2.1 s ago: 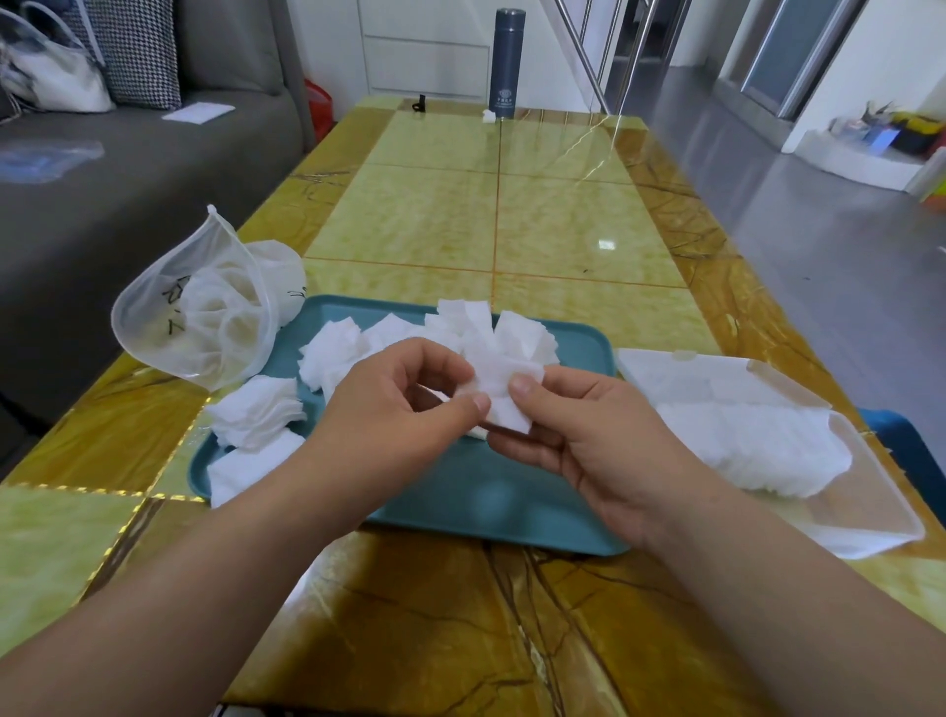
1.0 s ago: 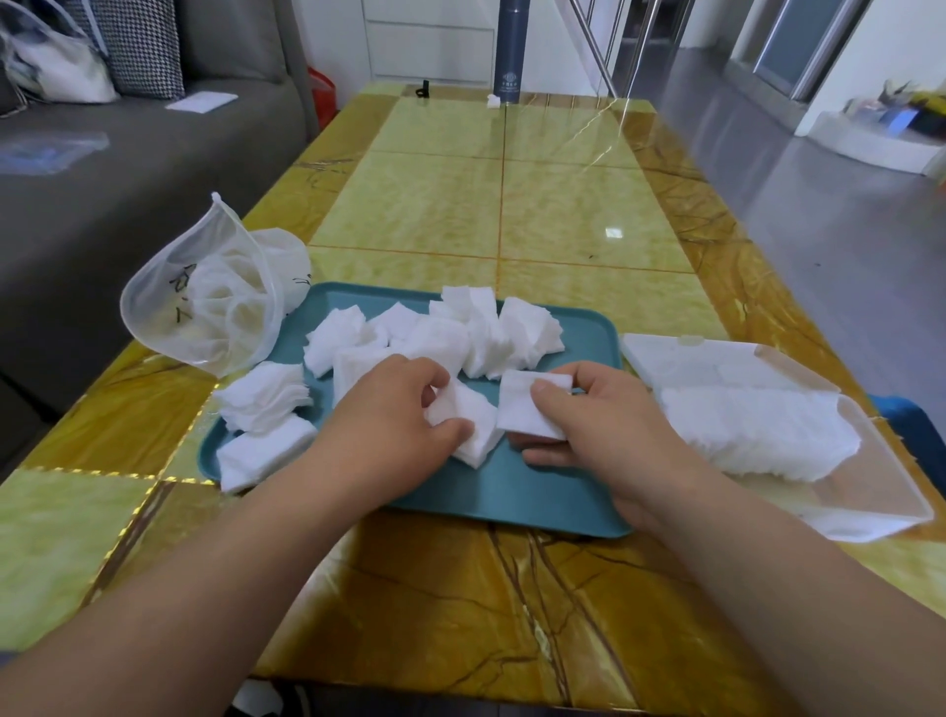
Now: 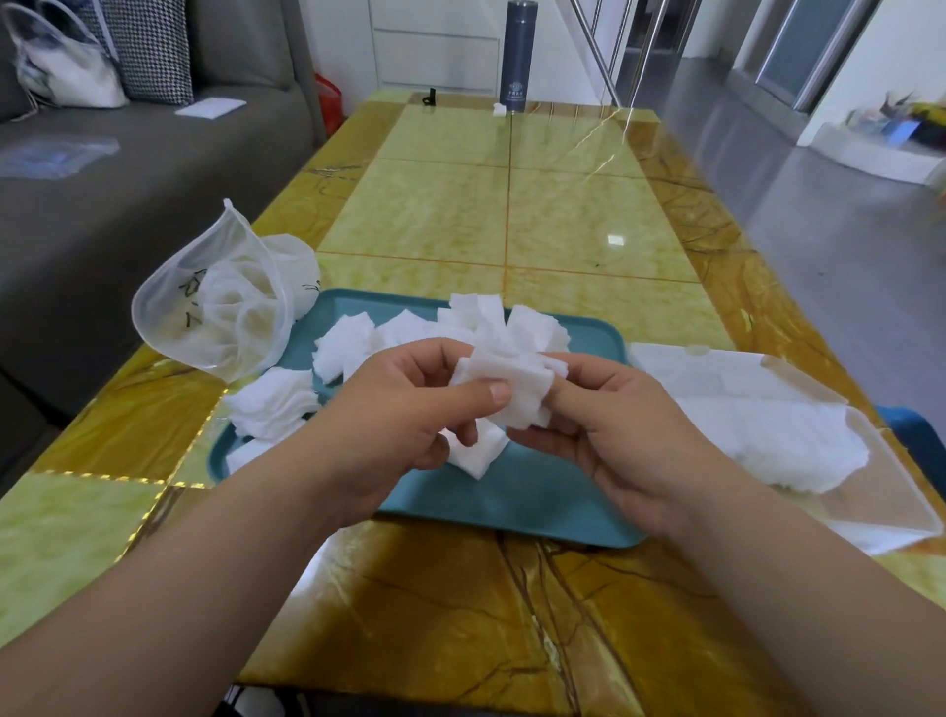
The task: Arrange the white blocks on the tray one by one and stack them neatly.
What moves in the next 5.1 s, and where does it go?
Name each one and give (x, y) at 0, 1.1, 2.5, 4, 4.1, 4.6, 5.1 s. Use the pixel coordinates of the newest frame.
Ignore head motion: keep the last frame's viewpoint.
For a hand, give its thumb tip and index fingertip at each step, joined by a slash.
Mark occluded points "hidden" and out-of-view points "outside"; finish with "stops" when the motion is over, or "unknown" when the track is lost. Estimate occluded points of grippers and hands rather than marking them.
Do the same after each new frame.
white cotton pad stack: (532, 389) (506, 386) (520, 387) (525, 386) (522, 384) stops
white cotton pad: (500, 384) (500, 381) (517, 387) (524, 386) (520, 384) hidden hidden
left hand: (500, 396)/(499, 387) (500, 389)/(485, 370) (494, 378)/(491, 355) (500, 370)/(494, 368) (499, 368)/(492, 368) (498, 371)/(485, 361) (495, 381)/(486, 386)
right hand: (529, 381)/(512, 369) (525, 384)/(492, 365) (550, 371)/(515, 367) (556, 356)/(514, 360) (566, 342)/(513, 363) (533, 387)/(512, 372) (536, 382)/(522, 374)

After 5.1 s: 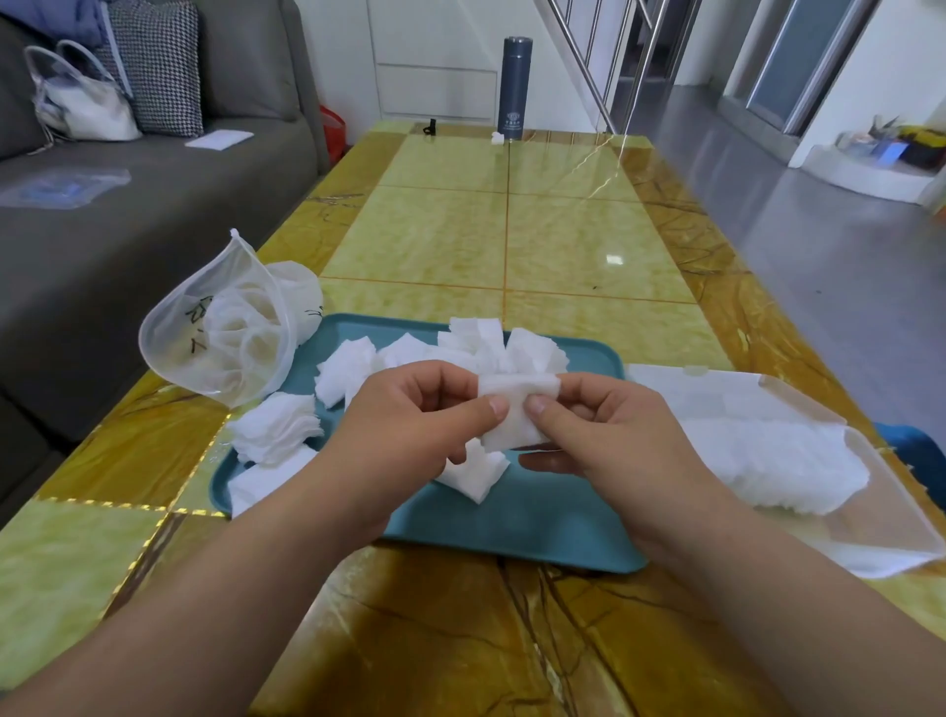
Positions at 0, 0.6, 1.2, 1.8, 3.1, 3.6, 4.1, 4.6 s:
white cotton pad stack: (516, 409) (548, 428) (534, 417) (534, 398) (529, 403) (539, 398) (499, 419) (498, 416)
white cotton pad: hidden (453, 426) (440, 378) (484, 434) (512, 416) (505, 410) (495, 419) (495, 416)
left hand: (494, 405)/(485, 410) (491, 447)/(448, 404) (429, 369)/(435, 387) (464, 398)/(489, 389) (480, 419)/(485, 384) (487, 421)/(493, 406) (479, 418)/(475, 412) (478, 413)/(469, 405)
right hand: (534, 406)/(521, 397) (547, 424)/(548, 425) (533, 411)/(535, 409) (519, 407)/(510, 397) (530, 384)/(500, 391) (548, 381)/(521, 387) (528, 394)/(495, 396) (515, 396)/(497, 409)

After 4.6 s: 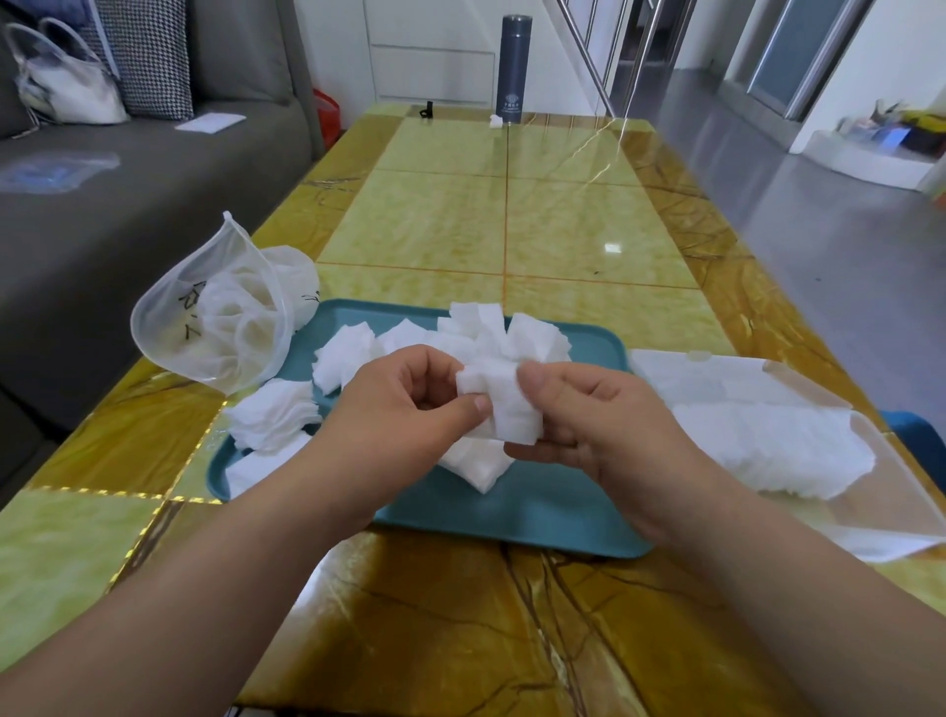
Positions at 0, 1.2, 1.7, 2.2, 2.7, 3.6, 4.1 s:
white cotton pad stack: (501, 401) (749, 407) outside (927, 416) (819, 411) hidden hidden
left hand: (480, 397)/(471, 390) (720, 391)/(721, 417) (861, 476)/(893, 463) (826, 475)/(826, 466) (788, 480)/(788, 467) (748, 451)/(772, 440) (445, 416)/(439, 405)
right hand: (519, 380)/(500, 394) (761, 392)/(735, 403) outside (929, 415)/(914, 418) (830, 426)/(845, 400) (895, 474)/(883, 461) (501, 460)/(499, 444)

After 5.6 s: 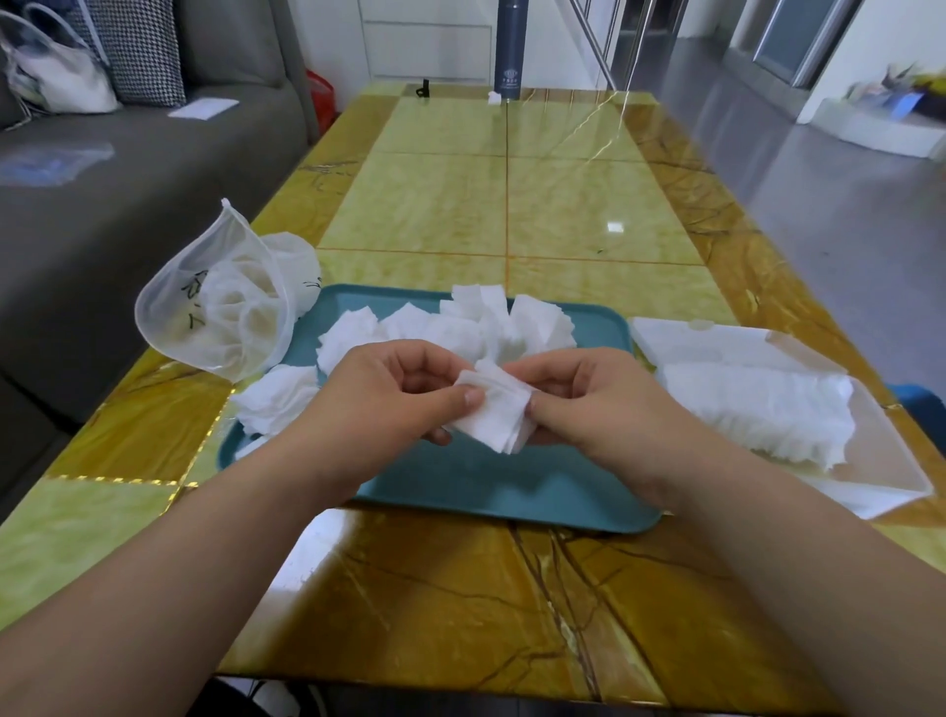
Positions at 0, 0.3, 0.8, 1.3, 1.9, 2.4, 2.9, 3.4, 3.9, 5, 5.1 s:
white cotton pad stack: (495, 407) (499, 408) (496, 406) (505, 409) (498, 411) (491, 389) (484, 366) (499, 380) (520, 384) (507, 365) (508, 367)
left hand: (474, 400)/(473, 388) (479, 399)/(478, 389) (476, 392)/(480, 378) (467, 407)/(458, 404) (461, 395)/(456, 397) (465, 382)/(471, 380) (454, 359)/(462, 357) (475, 371)/(464, 362) (521, 402)/(511, 383) (489, 360)/(493, 359) (493, 362)/(492, 362)
right hand: (523, 401)/(491, 384) (535, 403)/(495, 380) (522, 399)/(493, 380) (535, 410)/(501, 390) (521, 396)/(502, 384) (515, 406)/(503, 375) (515, 398)/(494, 374) (512, 402)/(499, 381) (514, 393)/(530, 392) (518, 375)/(493, 357) (516, 380)/(490, 357)

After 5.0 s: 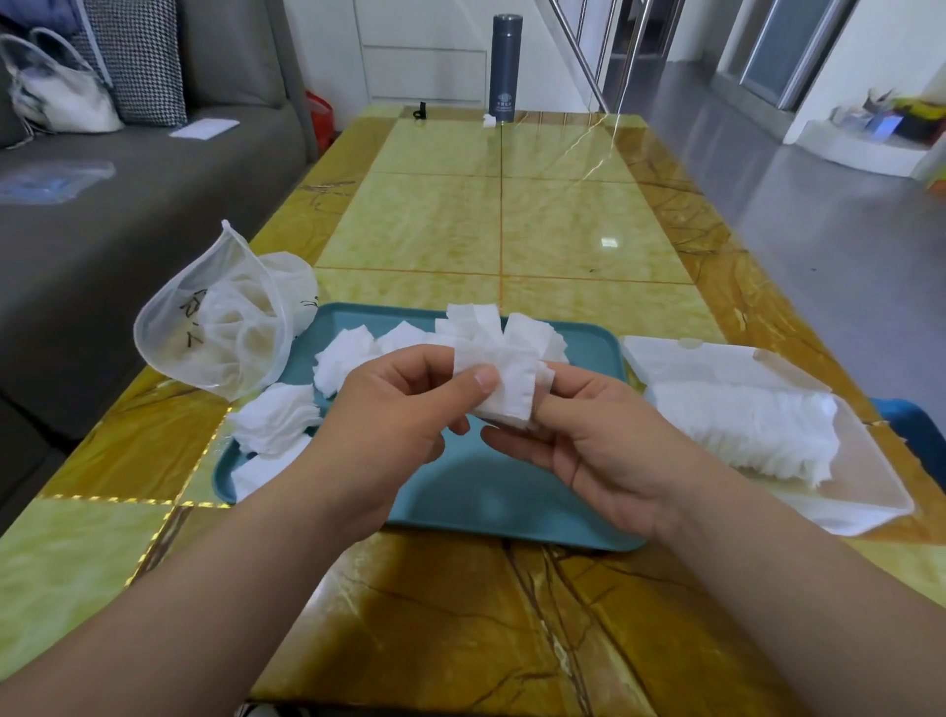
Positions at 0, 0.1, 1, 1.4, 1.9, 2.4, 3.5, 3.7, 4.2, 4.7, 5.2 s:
white cotton pad stack: (500, 386) (501, 387) (493, 391) (495, 378) (495, 394) (496, 408) (524, 399) (539, 404) (532, 405) (538, 410) (543, 406)
small bunch of white cotton pads: hidden hidden hidden hidden hidden hidden (467, 386) (489, 413) (479, 424) (480, 429) (485, 422)
left hand: (482, 380)/(486, 379) (486, 383)/(484, 382) (467, 389)/(476, 379) (449, 377)/(454, 372) (471, 392)/(477, 378) (480, 411)/(475, 370) (453, 409)/(461, 369) (472, 399)/(457, 410) (474, 430)/(459, 408) (484, 443)/(457, 421) (465, 425)/(461, 402)
right hand: (510, 395)/(485, 377) (508, 400)/(483, 378) (531, 381)/(495, 380) (547, 372)/(513, 377) (532, 383)/(493, 382) (503, 432)/(495, 406) (524, 406)/(532, 399) (536, 408)/(542, 396) (534, 411)/(536, 403) (537, 416)/(539, 403) (542, 402)/(546, 395)

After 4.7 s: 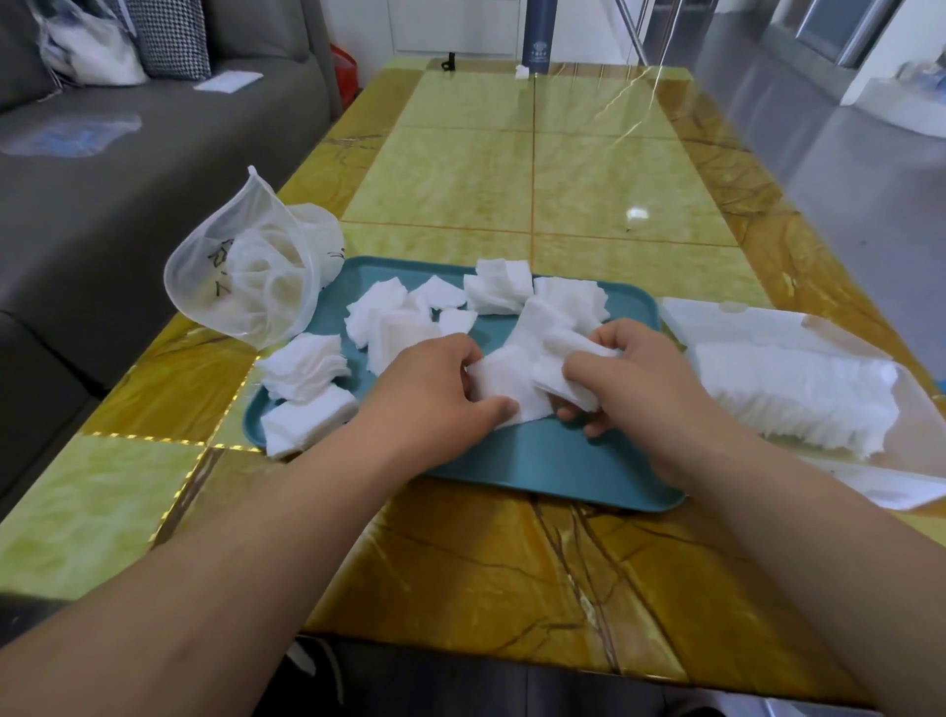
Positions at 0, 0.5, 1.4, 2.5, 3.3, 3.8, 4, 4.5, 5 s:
white cotton pad stack: (572, 367) (577, 363) (587, 349) (535, 388) (548, 388) (538, 384) (525, 382) (538, 377) (545, 384)
small bunch of white cotton pads: (510, 384) (515, 378) (513, 392) (528, 378) hidden hidden hidden hidden hidden
left hand: (514, 398)/(486, 375) (494, 380)/(491, 356) (511, 412)/(493, 385) (520, 398)/(517, 383) (533, 416)/(525, 382) (542, 409)/(531, 396) (526, 398)/(524, 397) (529, 377)/(525, 386) (509, 362)/(529, 371)
right hand: (571, 372)/(572, 360) (576, 358)/(581, 351) (588, 351)/(592, 336) (547, 387)/(524, 367) (549, 392)/(553, 331) (542, 359)/(540, 331) (546, 353)/(531, 325) (545, 402)/(530, 344) (540, 400)/(534, 355)

